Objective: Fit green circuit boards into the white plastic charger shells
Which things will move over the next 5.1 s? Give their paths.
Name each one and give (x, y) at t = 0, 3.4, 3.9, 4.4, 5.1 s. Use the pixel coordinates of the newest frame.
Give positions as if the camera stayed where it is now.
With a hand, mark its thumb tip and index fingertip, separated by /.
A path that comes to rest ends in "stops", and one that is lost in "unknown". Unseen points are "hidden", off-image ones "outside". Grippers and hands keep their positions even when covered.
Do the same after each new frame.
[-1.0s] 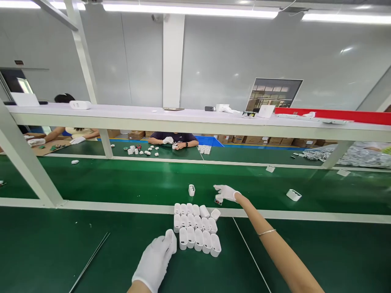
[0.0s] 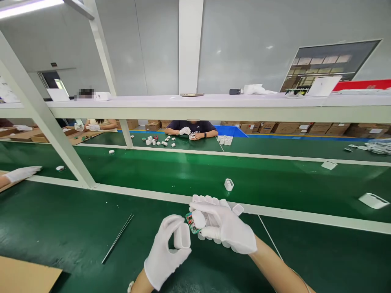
white plastic charger shell: (182, 236) (183, 270) (183, 267) (188, 269) (186, 261)
green circuit board with white pad: (195, 221) (185, 276) (185, 275) (188, 275) (186, 266)
left hand: (186, 244)/(183, 223) (198, 268)/(201, 261) unknown
right hand: (198, 229)/(189, 208) (181, 263)/(182, 271) (179, 267)/(175, 256) (181, 261)/(178, 260) (179, 275)/(174, 262)

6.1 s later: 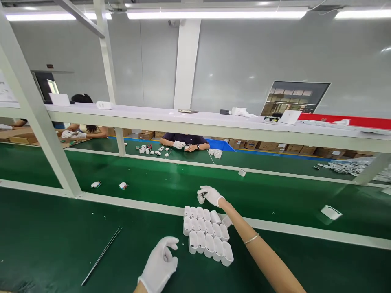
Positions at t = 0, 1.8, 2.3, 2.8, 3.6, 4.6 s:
white plastic charger shell: hidden hidden hidden hidden (161, 229) (157, 254)
green circuit board with white pad: (123, 186) (123, 186) (123, 186) (123, 186) (123, 186) (172, 232)
cluster of white charger shells: (206, 233) (207, 233) (205, 235) (189, 233) (188, 224) (188, 224)
left hand: (176, 257)/(176, 241) (180, 214)/(180, 213) (190, 208)/(188, 205) (171, 213)/(171, 210) (163, 236)/(166, 233) (148, 242)/(162, 241)

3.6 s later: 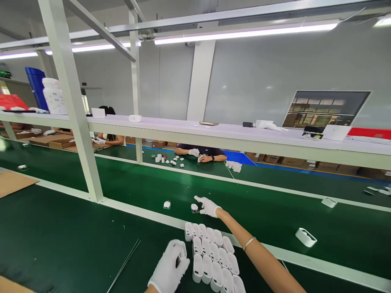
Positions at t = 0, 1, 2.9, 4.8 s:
white plastic charger shell: (181, 249) (182, 281) outside outside
green circuit board with white pad: (194, 208) (212, 261) outside outside
left hand: (184, 258)/(186, 254) (174, 265)/(185, 264) outside outside
right hand: (195, 205)/(193, 201) outside/(202, 273) unknown

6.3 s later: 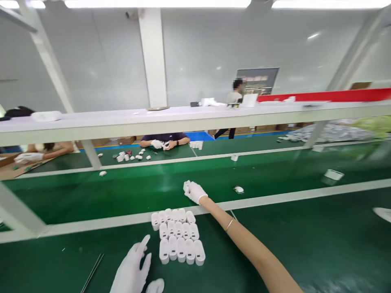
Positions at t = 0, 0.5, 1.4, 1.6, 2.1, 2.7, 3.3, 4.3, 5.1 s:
white plastic charger shell: (176, 226) (203, 190) stops
white plastic charger shell: (155, 221) (155, 221) (148, 260) (149, 265) (146, 270) (143, 271) outside outside outside
green circuit board with white pad: (239, 190) (248, 191) (163, 249) (162, 254) (160, 264) (154, 266) outside outside outside
left hand: (145, 250)/(147, 234) (148, 235)/(149, 231) (149, 263)/(147, 240) (148, 273)/(150, 245) (147, 276)/(149, 249) (146, 273)/(148, 249) (161, 290)/(157, 257) outside/(170, 279) (172, 292)/(177, 279)

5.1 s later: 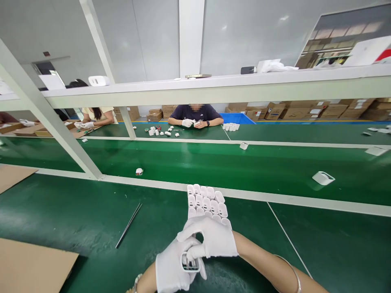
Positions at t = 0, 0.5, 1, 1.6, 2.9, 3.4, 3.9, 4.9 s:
white plastic charger shell: (190, 262) (197, 269) (197, 266) (182, 223) (230, 183) stops
white plastic charger shell: hidden hidden (193, 215) hidden (189, 220) (176, 213) (178, 226) (181, 236)
green circuit board with white pad: (139, 171) (139, 171) (139, 171) (139, 171) (139, 171) (181, 179) (186, 217) (188, 231)
left hand: (203, 254)/(207, 245) (205, 262)/(209, 251) (202, 250)/(203, 248) (179, 224)/(179, 215) (186, 226)/(189, 218) (181, 217)/(184, 215) (174, 223)/(178, 217) (174, 229)/(186, 230)
right hand: (186, 262)/(177, 246) (197, 256)/(197, 254) (195, 249)/(192, 254) (179, 221)/(188, 229) unknown

